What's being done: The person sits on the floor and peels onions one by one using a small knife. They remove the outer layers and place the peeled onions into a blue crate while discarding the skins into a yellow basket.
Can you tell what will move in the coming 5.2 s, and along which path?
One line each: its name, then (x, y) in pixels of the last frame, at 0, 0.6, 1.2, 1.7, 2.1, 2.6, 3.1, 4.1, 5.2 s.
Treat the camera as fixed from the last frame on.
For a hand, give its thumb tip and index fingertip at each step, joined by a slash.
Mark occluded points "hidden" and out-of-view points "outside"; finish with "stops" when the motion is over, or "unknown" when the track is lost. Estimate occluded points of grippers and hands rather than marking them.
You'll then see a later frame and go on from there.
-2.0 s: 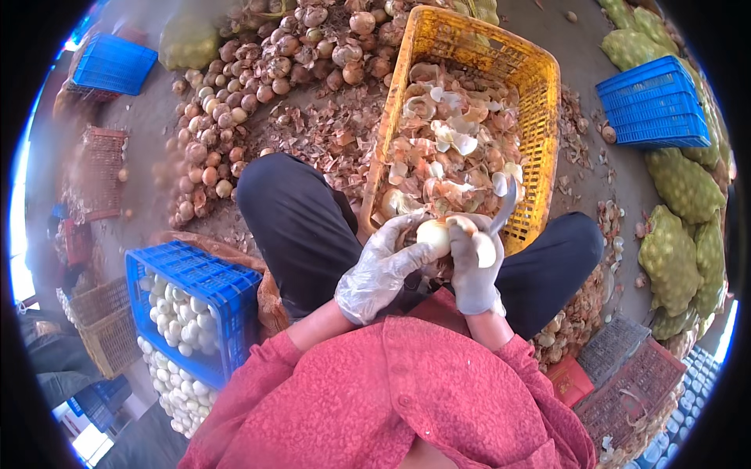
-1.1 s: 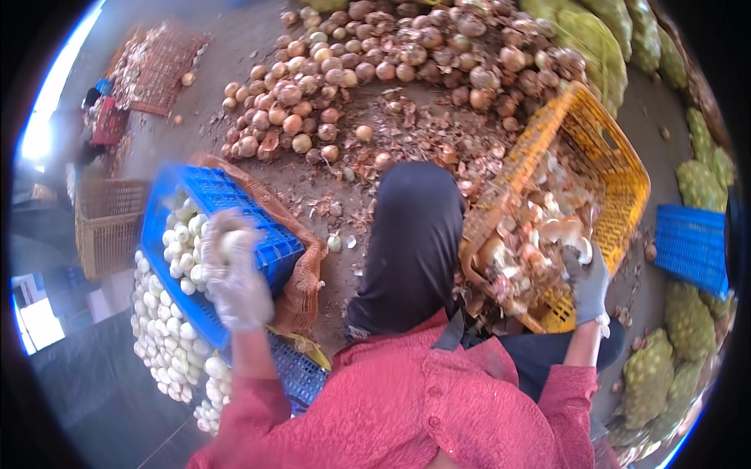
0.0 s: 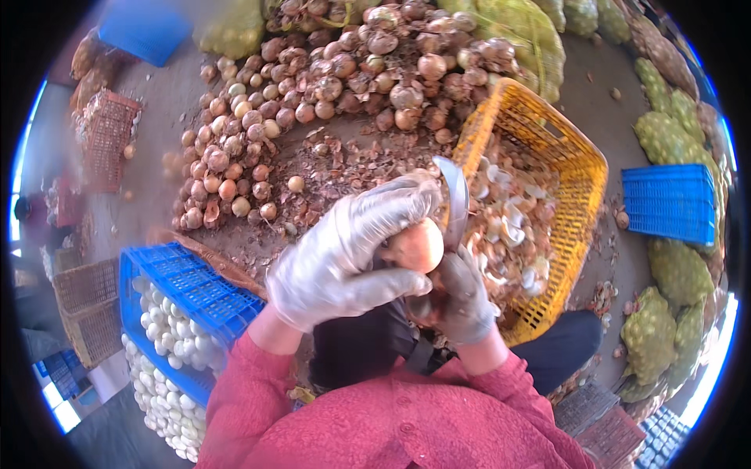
small curved knife: (455, 211) (465, 343) (451, 317) (515, 308) (506, 294) (516, 314) (439, 344) (482, 333) (495, 317)
small onion: (415, 245) (456, 335) (449, 322) (468, 351) (470, 365) (474, 339) (450, 353) (436, 357) (444, 351)
left hand: (411, 287)/(419, 185) (456, 352)/(445, 288) (443, 325)/(443, 282) (464, 365)/(464, 308) (458, 372)/(464, 322) (477, 358)/(471, 296) (454, 367)/(446, 318) (439, 379)/(433, 322) (450, 356)/(429, 310)
right hand: (437, 264)/(421, 239) (461, 357)/(457, 348) (441, 344)/(433, 344) (479, 329)/(471, 317) (494, 294)/(493, 289) (477, 335)/(475, 307) (441, 363)/(449, 352) (461, 350)/(457, 348) (462, 341)/(454, 330)

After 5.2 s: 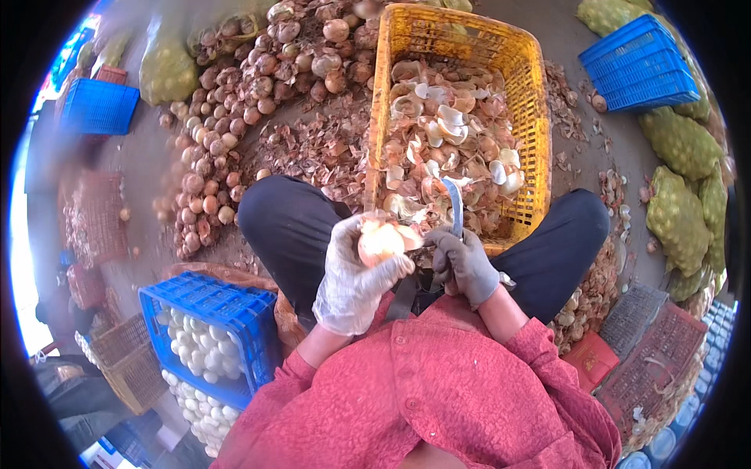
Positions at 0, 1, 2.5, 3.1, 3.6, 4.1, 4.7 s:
small curved knife: (456, 211) (449, 218) (461, 250) (432, 251) (433, 268) (447, 239) (491, 196)
small onion: (380, 244) (417, 264) (384, 239) (383, 249) (386, 262) (404, 268) (415, 257)
left hand: (404, 256)/(370, 218) (425, 293)/(415, 241) (388, 245)/(401, 223) (381, 255)/(379, 225) (391, 279)/(389, 245) (406, 276)/(414, 250) (432, 278)/(417, 226)
right hand: (429, 246)/(420, 240) (417, 278)/(410, 244) (452, 264)/(457, 245) (433, 288)/(423, 272) (440, 286)/(440, 276) (442, 281)/(431, 247) (459, 254)/(455, 255)

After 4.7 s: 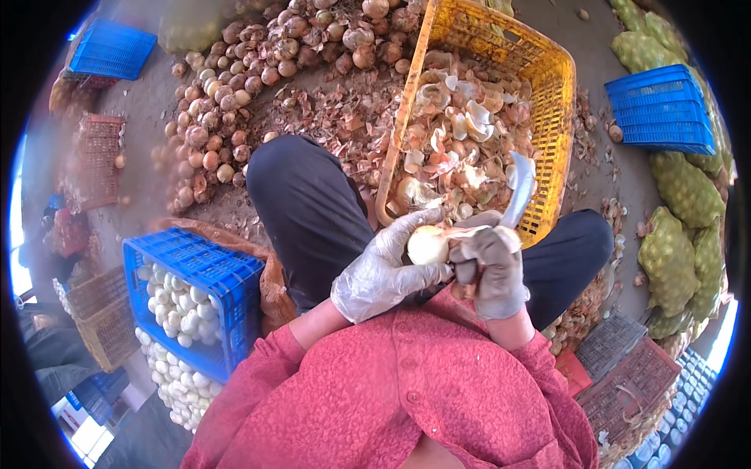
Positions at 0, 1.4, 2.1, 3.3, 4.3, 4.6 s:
small curved knife: (516, 199) (375, 190) hidden (383, 61) (426, 243) (476, 193)
small onion: (428, 246) (349, 240) hidden hidden hidden hidden
large onion: hidden hidden hidden (311, 117) (396, 238) (397, 249)
left hand: (444, 270)/(433, 215) (357, 256)/(328, 196) (201, 266)/(177, 267) (338, 146)/(300, 78) (420, 261)/(393, 211) (423, 273)/(410, 205)
right hand: (475, 250)/(470, 251) (368, 242)/(359, 220) (492, 173)/(495, 163) (349, 124)/(344, 94) (438, 255)/(436, 240) (455, 225)/(450, 212)

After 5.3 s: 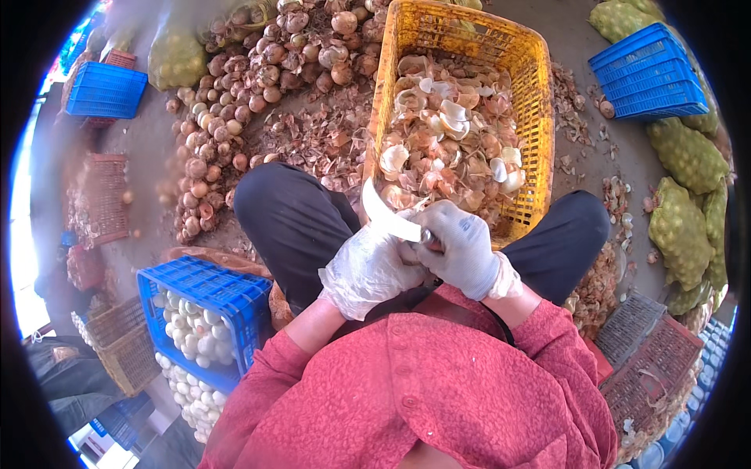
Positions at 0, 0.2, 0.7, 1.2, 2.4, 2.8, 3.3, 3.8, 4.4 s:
small curved knife: (393, 219) (481, 164) (448, 229) (421, 261) (460, 226) (468, 201) (441, 266) (462, 205) (487, 193)
large onion: (407, 244) (410, 250) (400, 229) (370, 221) (390, 255) (389, 255) (370, 225) (399, 241) (417, 263)
left hand: (423, 269)/(424, 227) (420, 276)/(414, 212) (421, 264)/(402, 192) (382, 246)/(371, 195) (396, 263)/(409, 231) (401, 290)/(384, 212) (392, 255)/(361, 189) (415, 274)/(393, 195) (436, 279)/(415, 213)
right hand: (417, 245)/(415, 222) (451, 209)/(441, 208) (425, 232)/(416, 210) (426, 282)/(425, 273) (418, 257)/(409, 243) (447, 209)/(444, 199) (439, 284)/(433, 278) (442, 234)/(426, 225) (439, 230)/(435, 220)

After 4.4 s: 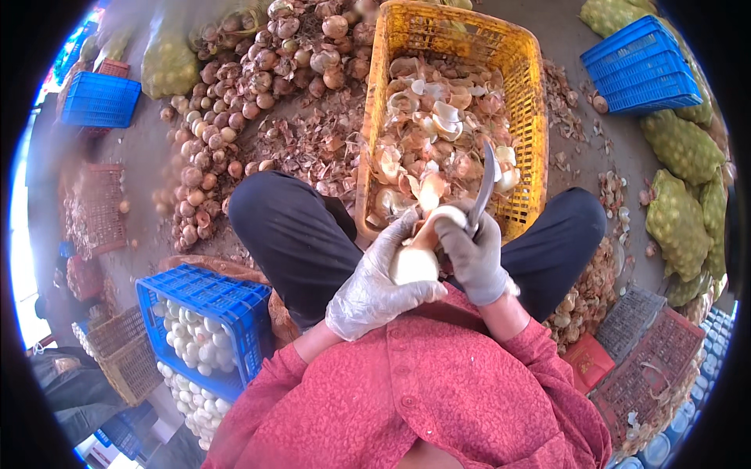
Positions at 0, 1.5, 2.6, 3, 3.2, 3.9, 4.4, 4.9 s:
small curved knife: (482, 193) hidden (386, 255) (421, 248) (422, 192) (487, 164) (487, 164) (372, 195)
large onion: (414, 266) (368, 229) (360, 234) (362, 249) (337, 267) hidden hidden hidden
large onion: (227, 205) (227, 205) (227, 205) (227, 205) (227, 205) (227, 205) (227, 163) (267, 168)
left hand: (434, 281)/(410, 216) (332, 222)/(396, 212) (364, 250)/(348, 206) (381, 275)/(353, 222) (351, 289)/(310, 234) (245, 220)/(233, 222) (235, 167)/(235, 161) (315, 199)/(285, 144)
right hand: (435, 232)/(431, 222) (440, 231)/(436, 200) (394, 270)/(393, 253) (416, 252)/(416, 238) (426, 218)/(423, 210) (475, 186)/(481, 184) (480, 191)/(479, 179) (374, 215)/(363, 205)

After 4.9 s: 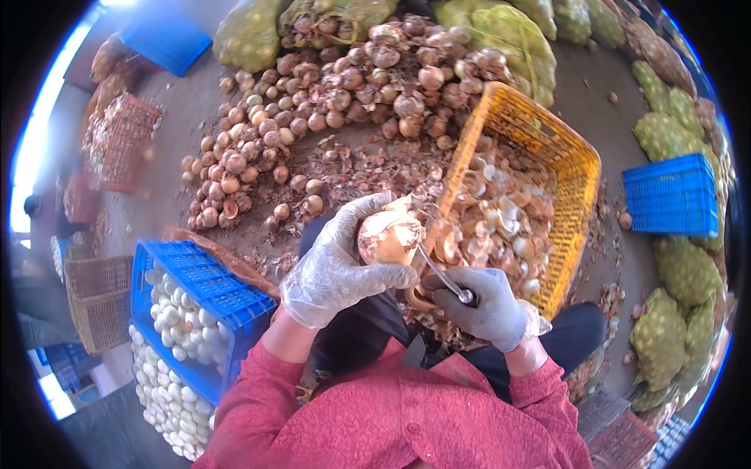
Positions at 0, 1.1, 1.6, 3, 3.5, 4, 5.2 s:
small curved knife: (444, 277) (487, 330) (506, 268) (501, 295) (465, 338) (457, 323) (558, 263)
large onion: (388, 238) (459, 330) (466, 342) (440, 314) (448, 313) (449, 303) (459, 333)
left hand: (416, 278)/(387, 202) (459, 343)/(461, 283) (469, 347)/(478, 294) (453, 343)/(443, 286) (453, 335)/(444, 278) (455, 318)/(445, 279) (458, 346)/(464, 300)
right hand: (440, 295)/(432, 283) (475, 327)/(475, 306) (487, 294)/(493, 285) (483, 313)/(479, 299) (458, 347)/(452, 339) (459, 328)/(459, 322) (527, 273)/(522, 273)

